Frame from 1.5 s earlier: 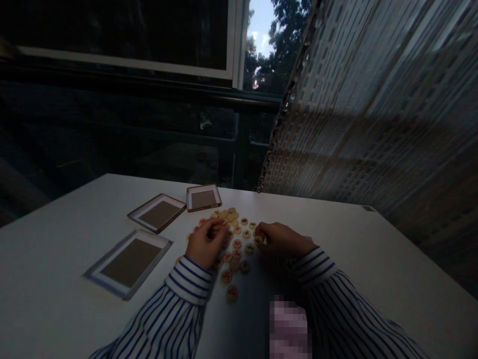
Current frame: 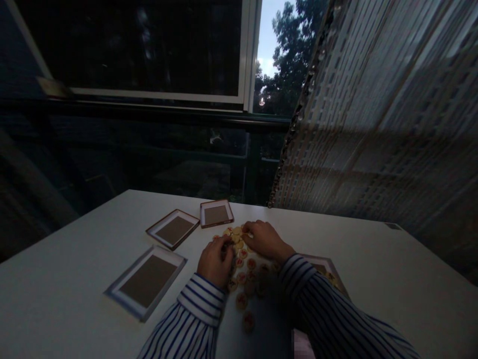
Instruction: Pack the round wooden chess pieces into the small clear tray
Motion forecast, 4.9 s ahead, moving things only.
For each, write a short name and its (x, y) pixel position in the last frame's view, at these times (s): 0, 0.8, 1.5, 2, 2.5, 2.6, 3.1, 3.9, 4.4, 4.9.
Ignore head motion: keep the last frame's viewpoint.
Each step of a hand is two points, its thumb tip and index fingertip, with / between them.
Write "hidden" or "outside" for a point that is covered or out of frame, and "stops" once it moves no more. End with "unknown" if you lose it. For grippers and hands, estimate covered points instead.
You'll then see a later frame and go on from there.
round wooden chess piece, black character: hidden (237, 239) (233, 237) (261, 227) hidden hidden hidden hidden hidden hidden
left hand: (230, 247)/(232, 240) (233, 241)/(232, 238) (232, 236)/(228, 236) (226, 236)/(225, 236) (224, 242)/(225, 238) (224, 243)/(225, 238) (224, 246)/(225, 238) (227, 244)/(228, 236) (231, 240)/(230, 236) (231, 236)/(227, 235)
right hand: (245, 235)/(244, 232) (239, 234)/(237, 238) (236, 242)/(229, 233) (259, 228)/(262, 226) (261, 230)/(263, 229) (256, 231)/(257, 228) (235, 243)/(237, 239) (237, 233)/(235, 233) (237, 234)/(234, 237) (236, 240)/(229, 232)

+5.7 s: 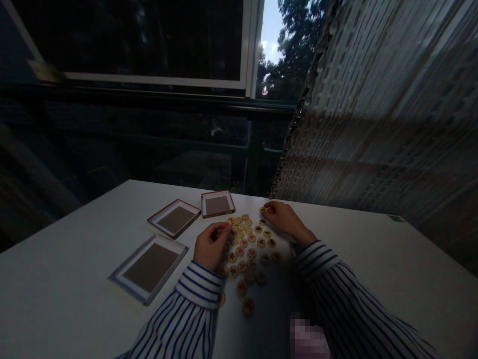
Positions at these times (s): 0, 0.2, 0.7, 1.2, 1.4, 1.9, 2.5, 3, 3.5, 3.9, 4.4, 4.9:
round wooden chess piece, black character: (263, 210) (271, 219) hidden hidden hidden hidden hidden hidden hidden hidden hidden hidden
round wooden chess piece, black character: hidden hidden hidden hidden hidden hidden (235, 227) (236, 229) (252, 207) (252, 208) hidden hidden
left hand: (232, 227)/(229, 226) (231, 227)/(228, 226) (226, 230)/(225, 227) (226, 234)/(228, 229) (227, 235)/(229, 230) (227, 236)/(230, 231) (234, 235)/(231, 228) (237, 235)/(234, 226) (230, 231)/(229, 224) (229, 233)/(229, 227) (231, 243)/(237, 237) (236, 243)/(239, 238)
right hand: (264, 213)/(264, 209) (271, 219)/(272, 218) (273, 228)/(274, 224) (249, 229)/(250, 227) (249, 231)/(250, 228) (250, 229)/(250, 226) (243, 222)/(242, 224) (239, 227)/(237, 227) (255, 206)/(251, 203) (255, 211)/(251, 205) (250, 230)/(251, 229) (250, 232)/(252, 230)

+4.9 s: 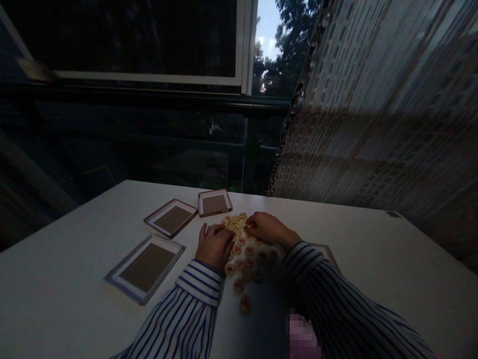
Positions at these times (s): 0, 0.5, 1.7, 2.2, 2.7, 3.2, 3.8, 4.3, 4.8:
round wooden chess piece, black character: hidden hidden (226, 222) (226, 223) (241, 215) (286, 204) (235, 216) (238, 234) (236, 238)
left hand: (232, 241)/(236, 237) (233, 242)/(235, 237) (222, 222)/(224, 220) (222, 221)/(222, 221) (211, 218)/(213, 218) (202, 214)/(202, 212) (199, 224)/(199, 217) (195, 225)/(195, 218) (201, 232)/(202, 227)
right hand: (247, 230)/(249, 229) (247, 228)/(249, 227) (242, 218)/(238, 213) (229, 229)/(224, 218) (242, 219)/(238, 209) (288, 210)/(283, 197) (239, 222)/(236, 213) (234, 236)/(232, 228) (234, 242)/(232, 234)

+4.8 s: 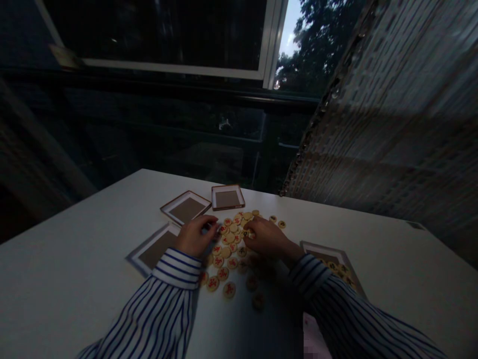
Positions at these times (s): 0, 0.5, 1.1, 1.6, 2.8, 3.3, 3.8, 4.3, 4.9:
round wooden chess piece, red character: hidden hidden hidden (227, 221) (211, 219) (204, 232) (205, 240) hidden hidden
round wooden chess piece, dark character: hidden hidden hidden hidden (226, 252) (226, 252) (226, 252) (226, 249) (228, 241)
left hand: (217, 224)/(217, 220) (231, 238)/(233, 233) (233, 241)/(234, 234) (228, 222)/(226, 218) (216, 224)/(213, 215) (206, 235)/(206, 230) (205, 242)/(206, 234) (229, 255)/(229, 244) (230, 242)/(232, 238)
right hand: (248, 238)/(245, 230) (250, 227)/(247, 222) (255, 220)/(250, 213) (252, 222)/(248, 216) (253, 223)/(247, 217) (253, 224)/(247, 217) (251, 226)/(246, 219) stops

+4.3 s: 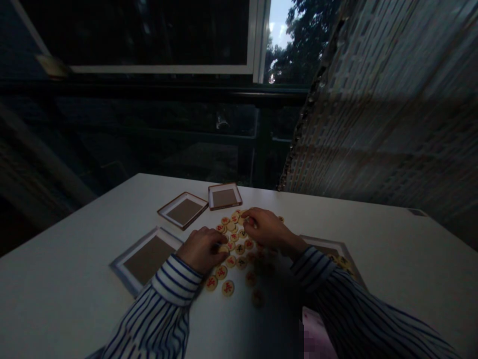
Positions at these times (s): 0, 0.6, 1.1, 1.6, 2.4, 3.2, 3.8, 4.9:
round wooden chess piece, dark character: (224, 248) (226, 240) (225, 231) (224, 241) hidden hidden hidden hidden
round wooden chess piece, red character: (206, 259) (206, 259) (206, 259) (206, 259) (206, 259) (207, 258) (206, 257) (206, 234)
left hand: (227, 253)/(227, 243) (227, 241)/(229, 237) (223, 229)/(220, 223) (223, 234)/(221, 229) (205, 245)/(204, 246) (206, 264)/(208, 254) (206, 263)/(206, 256) (204, 237)/(207, 230)
right hand: (246, 224)/(242, 218) (246, 225)/(241, 219) (233, 237)/(227, 226) (227, 248)/(224, 238) (226, 258)/(225, 249) (228, 247)/(225, 238) (234, 229)/(229, 221) (237, 226)/(231, 220)

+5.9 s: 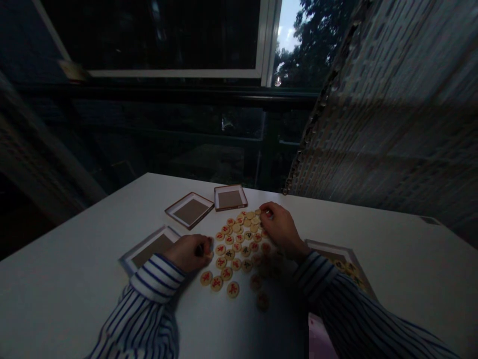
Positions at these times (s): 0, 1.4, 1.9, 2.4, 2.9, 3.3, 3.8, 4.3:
left hand: (210, 257)/(205, 257) (243, 226)/(245, 217) (250, 223)/(250, 215) (230, 216)/(230, 209) (240, 229)/(239, 225) (242, 229)/(239, 228) (242, 228)/(240, 228) (241, 230)/(243, 229)
right hand: (263, 213)/(260, 210) (256, 217)/(253, 217) (253, 216)/(250, 218) (259, 210)/(253, 207) (257, 225)/(252, 219) (254, 230)/(254, 224) stops

